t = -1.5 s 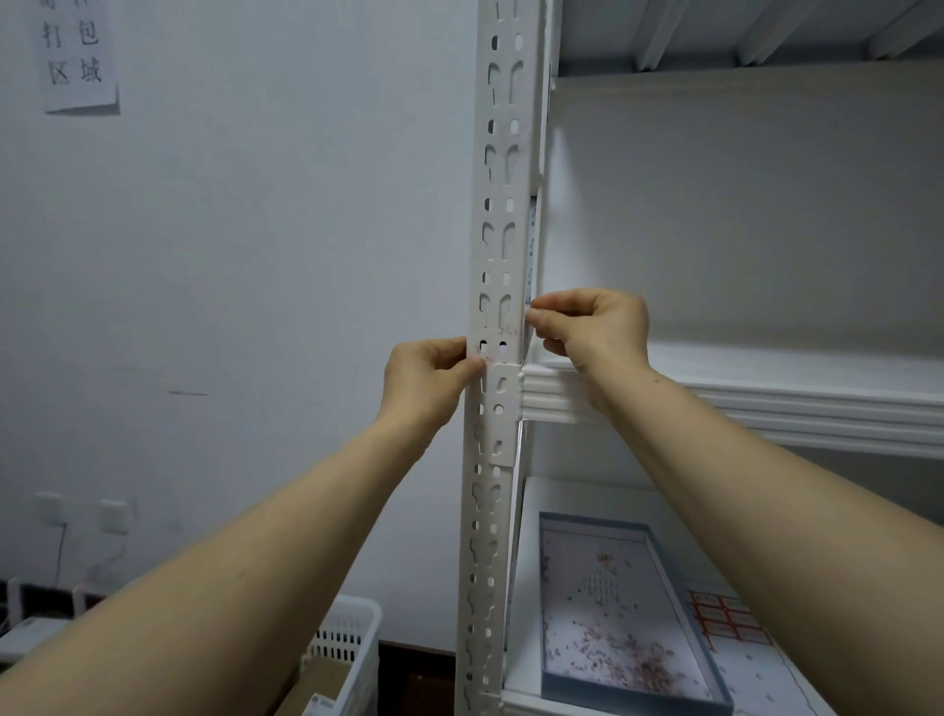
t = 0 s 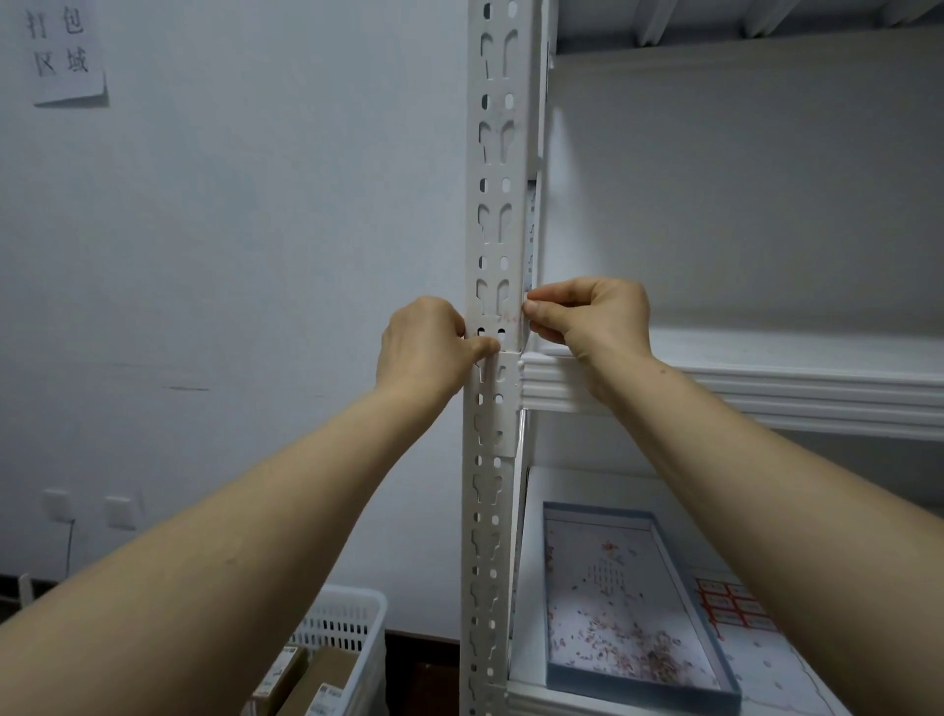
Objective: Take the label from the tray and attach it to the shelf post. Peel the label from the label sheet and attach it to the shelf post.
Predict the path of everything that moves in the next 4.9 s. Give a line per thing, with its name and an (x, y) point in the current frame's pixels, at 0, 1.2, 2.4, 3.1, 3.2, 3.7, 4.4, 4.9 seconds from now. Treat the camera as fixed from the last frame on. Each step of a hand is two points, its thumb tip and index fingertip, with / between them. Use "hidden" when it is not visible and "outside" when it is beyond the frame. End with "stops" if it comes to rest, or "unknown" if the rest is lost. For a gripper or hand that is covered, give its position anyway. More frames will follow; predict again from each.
left hand: (498, 332)/(462, 353) (511, 336)/(479, 328) (516, 337)/(476, 329) (590, 388)/(492, 331) (605, 406)/(507, 340) (613, 474)/(573, 451) (607, 551)/(591, 528) (596, 565)/(590, 541)
right hand: (524, 307)/(529, 296) (522, 310)/(527, 301) (521, 314)/(529, 303) (590, 393)/(587, 393) (599, 407)/(598, 414) (655, 472)/(649, 487) (613, 552)/(634, 563) (651, 564)/(624, 557)

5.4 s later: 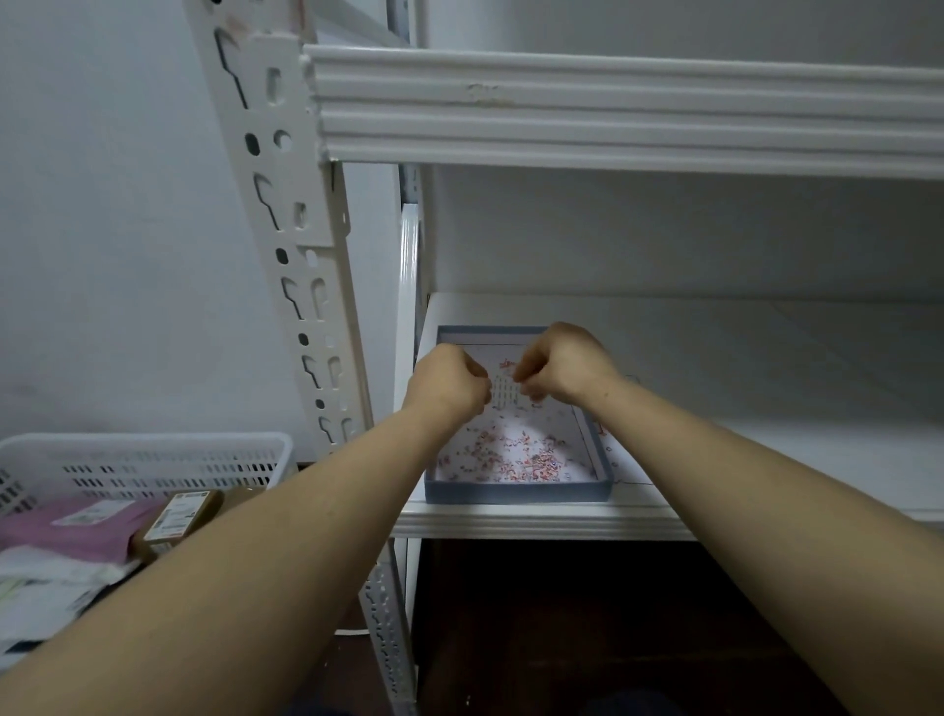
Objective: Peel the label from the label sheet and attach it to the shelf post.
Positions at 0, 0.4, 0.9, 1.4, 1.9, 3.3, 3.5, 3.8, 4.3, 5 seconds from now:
sheet of red-bordered labels: (618, 453) (618, 453) (618, 453) (634, 429) (659, 389) (604, 460) stops
small red-bordered label with handwriting: hidden hidden hidden hidden hidden (558, 384) (556, 384) (557, 386) (560, 387) (584, 388)
left hand: (484, 378)/(487, 387) (505, 377)/(495, 407) (562, 425)/(552, 426) (581, 492)/(590, 462) (569, 483)/(583, 472) (549, 410)/(545, 386) (549, 404)/(548, 382) (551, 398)/(544, 378) (560, 394)/(547, 383) (579, 400)/(570, 392)
right hand: (518, 388)/(513, 383) (534, 401)/(513, 391) (596, 374)/(589, 387) (625, 469)/(662, 451) (671, 425)/(675, 414) (566, 399)/(558, 375) (562, 397)/(552, 377) (558, 394)/(548, 374) (558, 396)/(553, 381) (582, 391)/(587, 404)

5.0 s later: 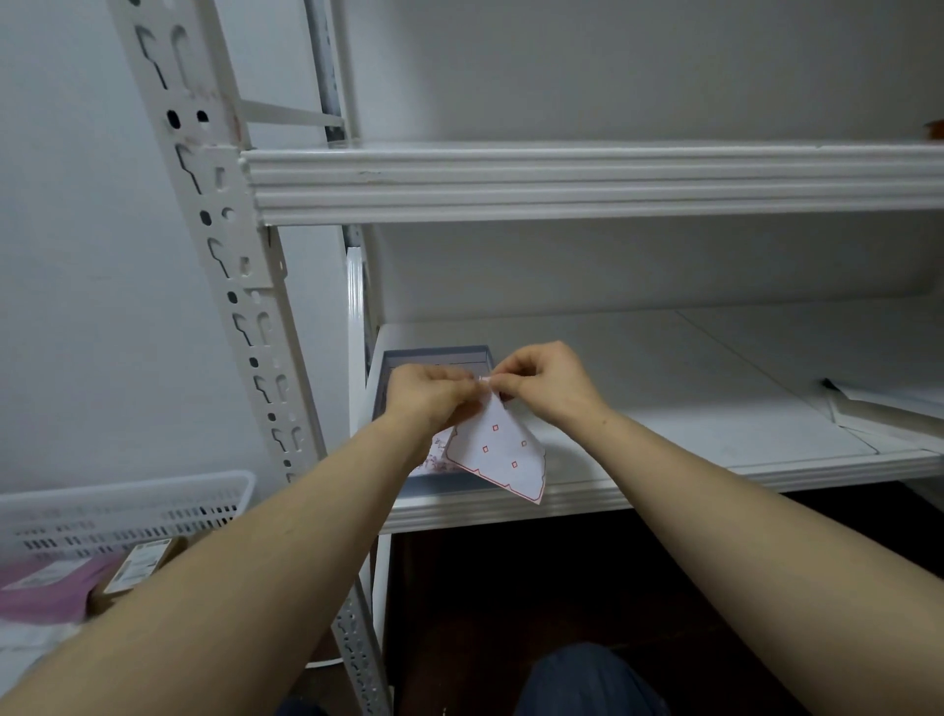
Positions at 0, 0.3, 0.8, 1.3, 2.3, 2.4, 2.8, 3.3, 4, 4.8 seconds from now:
sheet of red-bordered labels: (493, 435) (506, 436) (559, 436) (581, 425) stops
small red-bordered label with handwriting: (488, 384) (517, 386) (586, 382) (584, 391) (493, 360) (477, 347) (377, 283) (225, 198) (200, 144) (202, 147)
left hand: (484, 393)/(479, 389) (494, 396)/(490, 389) (527, 398)/(523, 392) (553, 379)/(562, 391) (451, 351)/(486, 363) (431, 337)/(470, 352) (364, 292)/(366, 298) (206, 197)/(212, 203) (175, 126)/(177, 130) (174, 126)/(178, 130)
right hand: (488, 387)/(490, 396) (527, 382)/(528, 382) (594, 380)/(599, 378) (582, 382)/(579, 381) (510, 352)/(504, 352) (496, 338)/(487, 339) (393, 275)/(388, 274) (246, 194)/(236, 201) (217, 121)/(235, 149) (215, 126)/(244, 151)

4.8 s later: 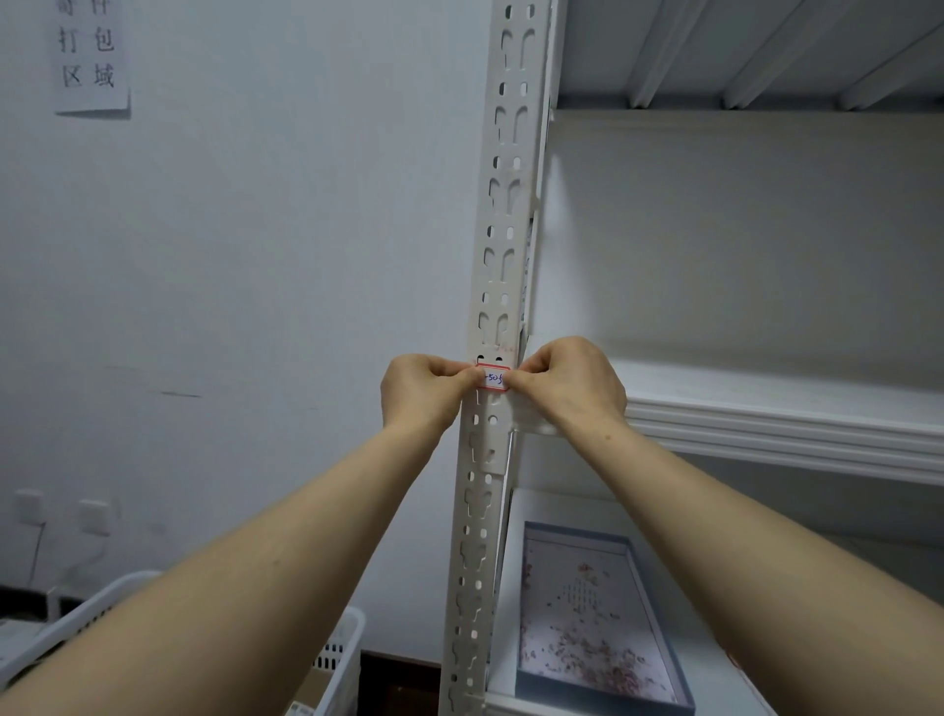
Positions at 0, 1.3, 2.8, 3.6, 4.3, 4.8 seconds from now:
right hand: (506, 368)/(518, 382) (472, 372)/(511, 384) (486, 354)/(507, 372) (482, 377)/(500, 378) (486, 358)/(518, 388) (483, 378)/(507, 380)

